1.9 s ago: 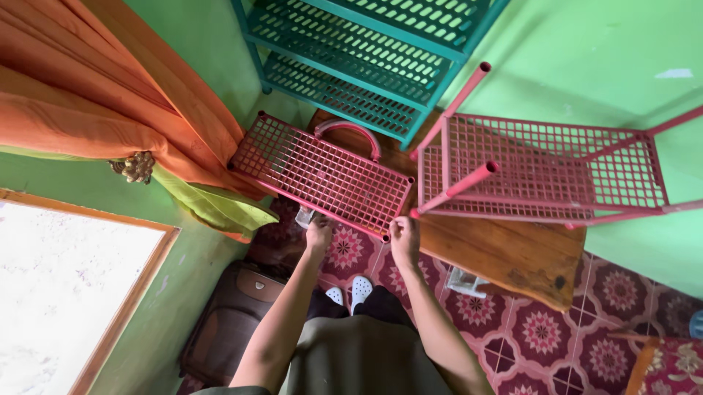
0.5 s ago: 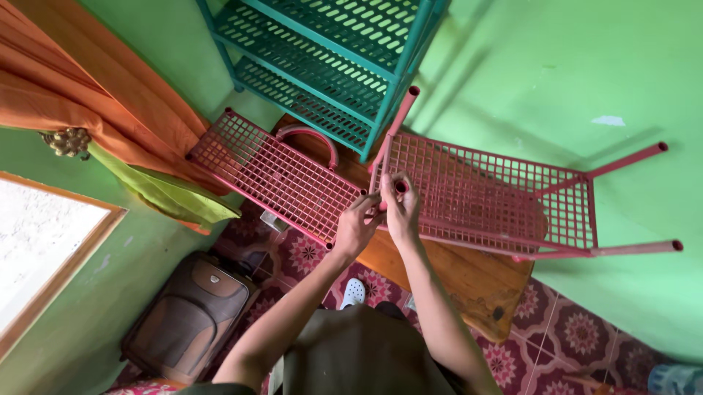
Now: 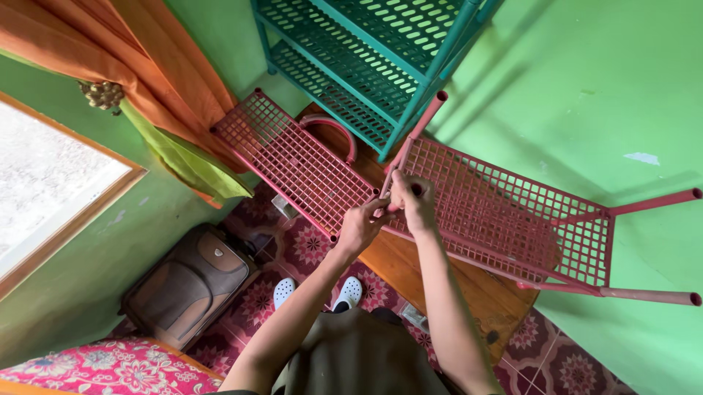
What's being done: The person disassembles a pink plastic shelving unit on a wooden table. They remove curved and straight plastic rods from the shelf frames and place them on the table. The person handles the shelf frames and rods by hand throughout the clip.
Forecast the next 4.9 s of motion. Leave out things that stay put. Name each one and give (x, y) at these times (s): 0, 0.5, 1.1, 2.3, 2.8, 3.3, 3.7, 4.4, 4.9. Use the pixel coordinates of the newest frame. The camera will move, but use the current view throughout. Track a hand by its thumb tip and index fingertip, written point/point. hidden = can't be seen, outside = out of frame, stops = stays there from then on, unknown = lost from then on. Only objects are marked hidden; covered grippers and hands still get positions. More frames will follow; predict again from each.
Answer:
straight pink plastic rod: (403, 199) (397, 193) (331, 146) (349, 149) (344, 144) stops
straight pink plastic rod: (427, 115) (427, 115) (427, 115) (427, 115) (427, 115) (427, 115) (427, 115) (445, 110) (447, 107)
left hand: (392, 218)/(388, 201) (378, 215)/(378, 196) (287, 126)/(288, 123) (336, 164)/(345, 137) (338, 163)/(336, 164) (373, 155)/(374, 146) (434, 124)/(438, 95) (449, 113)/(452, 98) (451, 111)/(451, 95)
right hand: (400, 173)/(403, 202) (410, 158)/(409, 191) (344, 149)/(351, 146) (366, 154)/(372, 156) (360, 168)/(360, 171) (387, 178)/(382, 189) (435, 157)/(433, 163) (424, 139)/(439, 130) (421, 138)/(438, 126)

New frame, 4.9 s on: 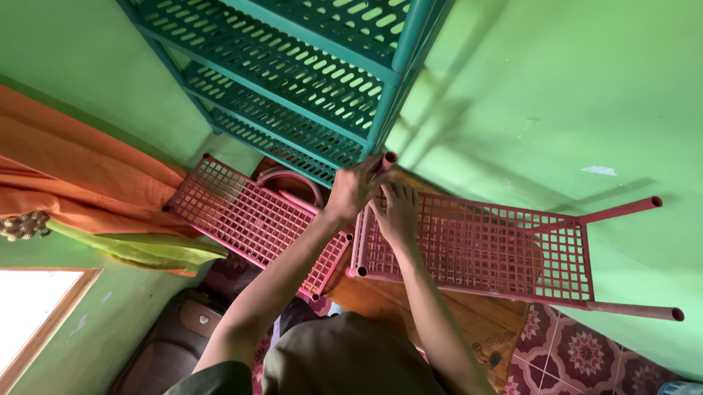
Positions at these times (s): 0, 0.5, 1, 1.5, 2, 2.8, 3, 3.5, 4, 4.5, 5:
straight pink plastic rod: (381, 169) (385, 162) (327, 209) (290, 211) (294, 187) (299, 190) (298, 190) (295, 205) stops
left hand: (386, 174)/(382, 155) (394, 164)/(393, 144) (330, 215)/(329, 200) (274, 222)/(274, 207) (278, 205)/(282, 176) (287, 214)/(294, 185) (288, 216)/(294, 188) (294, 210)/(295, 210) (351, 266)/(347, 270) (460, 344)/(458, 332) (561, 346)/(574, 326)
right hand: (367, 196)/(381, 180) (370, 197)/(381, 184) (374, 187)/(373, 171) (300, 216)/(300, 203) (304, 199)/(311, 191) (310, 197)/(318, 189) (309, 197)/(321, 190) (318, 214)/(320, 218) (344, 289)/(343, 296) (483, 365)/(478, 374) (623, 365)/(637, 366)

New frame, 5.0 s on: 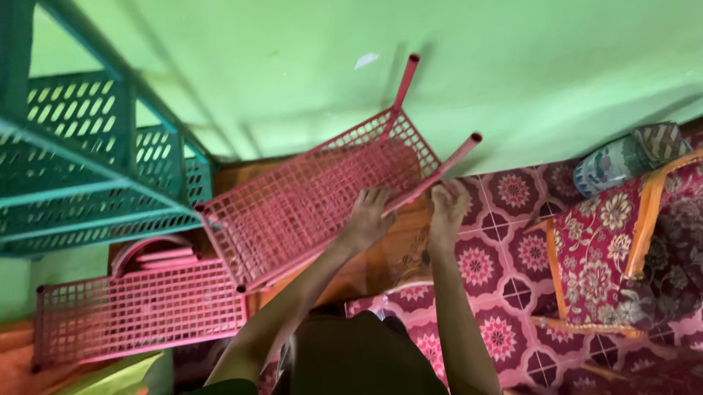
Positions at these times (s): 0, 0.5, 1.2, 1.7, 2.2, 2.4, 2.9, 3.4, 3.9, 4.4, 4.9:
straight pink plastic rod: (458, 155) (450, 161) (417, 155) (424, 146) (406, 182) (385, 235) (317, 353) (235, 384) (161, 351) (139, 280) (162, 246)
left hand: (395, 212)/(392, 190) (437, 187)/(433, 160) (432, 169)/(420, 159) (443, 170)/(427, 157) (433, 218)/(419, 207) (398, 274)/(388, 265) outside outside (95, 394)/(101, 381) (113, 300)/(76, 293) (154, 278)/(131, 249)
right hand: (434, 191)/(447, 182) (449, 149)/(445, 147) (417, 141)/(420, 155) (425, 137)/(436, 153) (411, 181)/(413, 190) (394, 229)/(394, 234) (347, 354)/(342, 348) (256, 375)/(268, 378) (176, 356)/(179, 348) (148, 282)/(160, 280) (159, 245)/(167, 238)

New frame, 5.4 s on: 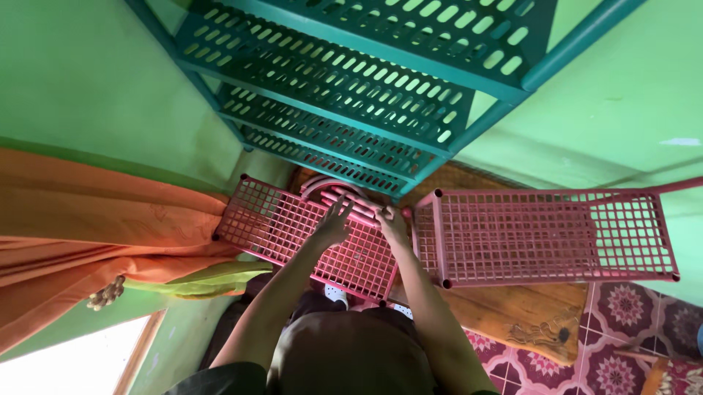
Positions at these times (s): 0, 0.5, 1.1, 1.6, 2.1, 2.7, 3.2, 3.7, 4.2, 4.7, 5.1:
straight pink plastic rod: (681, 185) (681, 185) (681, 185) (681, 185) (681, 185) (681, 185) (681, 185) (681, 185) (681, 185) outside outside
left hand: (349, 228)/(353, 199) (363, 221)/(364, 220) (464, 283)/(437, 264) (482, 281)/(447, 267) (466, 251)/(449, 243) (472, 241)/(450, 226) (477, 239)/(451, 225) (622, 283)/(617, 270) outside outside outside
right hand: (374, 206)/(379, 201) (382, 239)/(385, 247) (528, 315)/(517, 323) (591, 281)/(577, 276) (611, 269)/(602, 270) (610, 293)/(599, 296) (612, 287)/(601, 291) (675, 316)/(656, 317) outside (692, 244)/(692, 232) (683, 242)/(677, 230)

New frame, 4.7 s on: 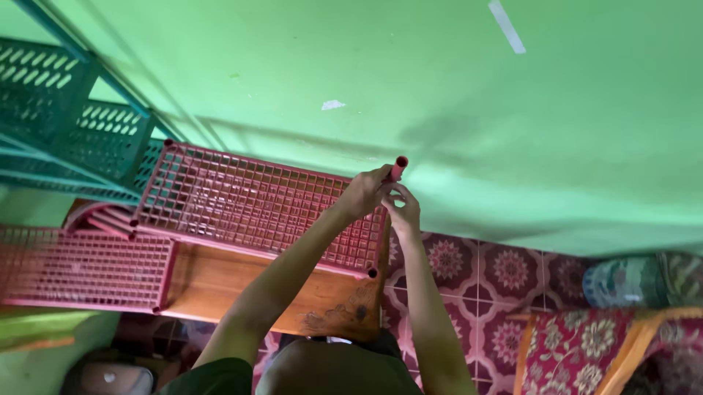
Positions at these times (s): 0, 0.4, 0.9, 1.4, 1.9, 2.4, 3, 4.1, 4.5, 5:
straight pink plastic rod: (395, 174) (375, 153) (325, 209) (250, 328) outside (131, 376) (62, 286) (72, 191) (72, 192) hidden
left hand: (394, 181)/(392, 176) (384, 162)/(373, 154) (334, 210)/(329, 203) (256, 340)/(257, 315) outside outside/(125, 386) (34, 293)/(41, 287) (90, 210)/(67, 178) (95, 220)/(77, 192) (142, 250)/(141, 251)
right hand: (381, 194)/(385, 183) (367, 193)/(371, 183) (373, 219)/(367, 202) (305, 332)/(300, 320) (234, 391)/(236, 382) (148, 344)/(157, 337) (96, 278)/(104, 268) (103, 196)/(117, 192) (104, 213)/(118, 210) (166, 258)/(171, 266)

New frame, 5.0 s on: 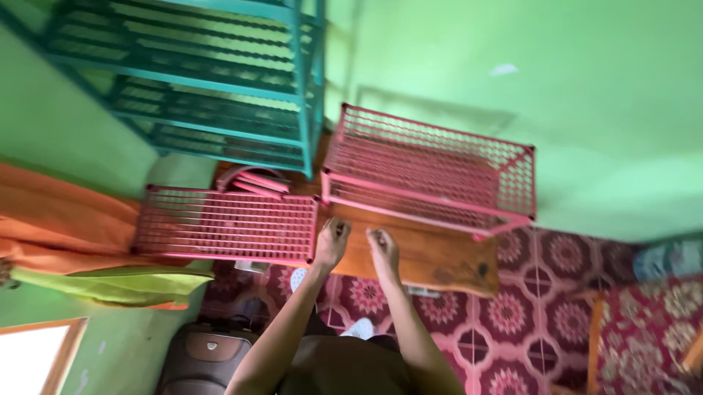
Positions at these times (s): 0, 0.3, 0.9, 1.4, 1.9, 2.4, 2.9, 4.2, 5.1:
pink plastic shelving unit: (428, 170) (428, 170) (428, 170) (428, 170) (428, 170) (428, 170) (447, 164) (467, 171) (471, 181)
left hand: (349, 225)/(344, 226) (431, 244)/(428, 240) (530, 247)/(525, 228) (551, 245)/(546, 229) (547, 228)/(552, 222) (558, 225)/(549, 219) (547, 223)/(541, 233) (545, 229)/(543, 225) (433, 249)/(430, 264)
right hand: (370, 232)/(371, 240) (462, 256)/(461, 263) (567, 242)/(565, 241) (561, 235)/(571, 224) (559, 224)/(564, 215) (554, 230)/(557, 219) (587, 213)/(586, 202) (573, 223)/(565, 216) (462, 243)/(467, 246)

